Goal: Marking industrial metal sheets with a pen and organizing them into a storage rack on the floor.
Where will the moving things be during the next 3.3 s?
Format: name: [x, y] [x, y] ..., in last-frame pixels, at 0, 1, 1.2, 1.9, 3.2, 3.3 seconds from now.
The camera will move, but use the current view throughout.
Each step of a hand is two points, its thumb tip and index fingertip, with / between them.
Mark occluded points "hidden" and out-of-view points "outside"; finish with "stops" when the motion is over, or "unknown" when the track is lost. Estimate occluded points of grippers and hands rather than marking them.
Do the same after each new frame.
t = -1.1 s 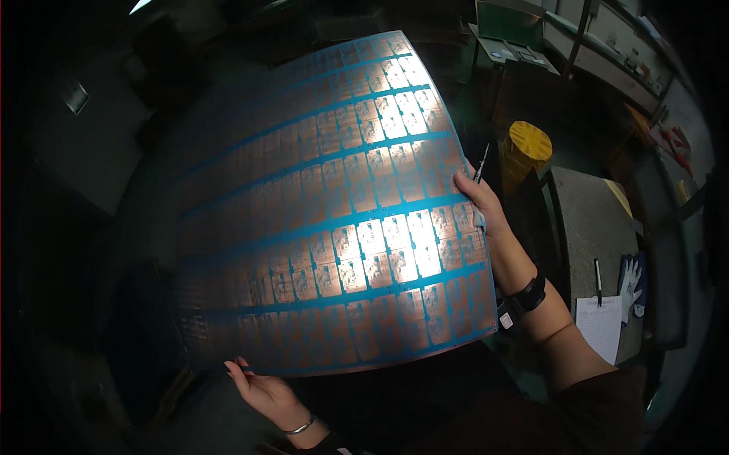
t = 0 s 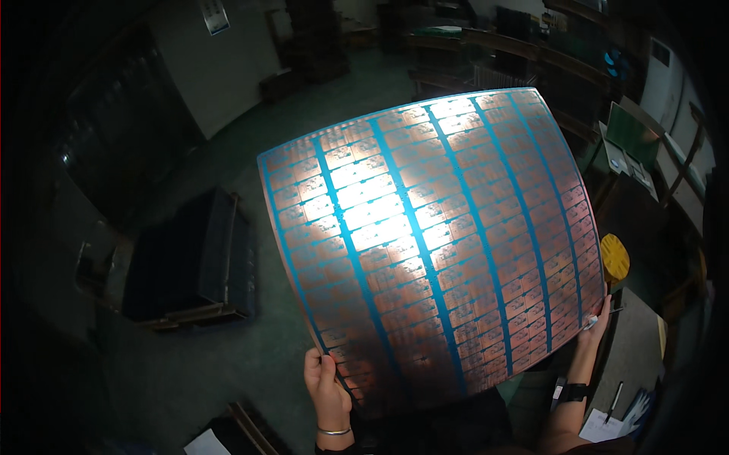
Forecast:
copper sheet with blue grid pattern: [433, 239] [418, 210] [418, 211] [433, 251] [456, 245] [442, 253]
thin marking pen: [614, 311] [608, 308] [609, 308] hidden [607, 299] [599, 299]
small white cloth: [589, 322] [578, 319] [579, 319] [585, 323] [580, 330] [575, 333]
left hand: [324, 353]/[329, 351] [297, 364]/[308, 366] [299, 366]/[309, 367] [288, 368]/[293, 353] [279, 368]/[297, 361] [269, 372]/[289, 369]
right hand: [610, 295]/[602, 282] [605, 290]/[593, 280] [605, 291]/[593, 279] [608, 284]/[595, 269] [601, 286]/[576, 283] [591, 285]/[566, 287]

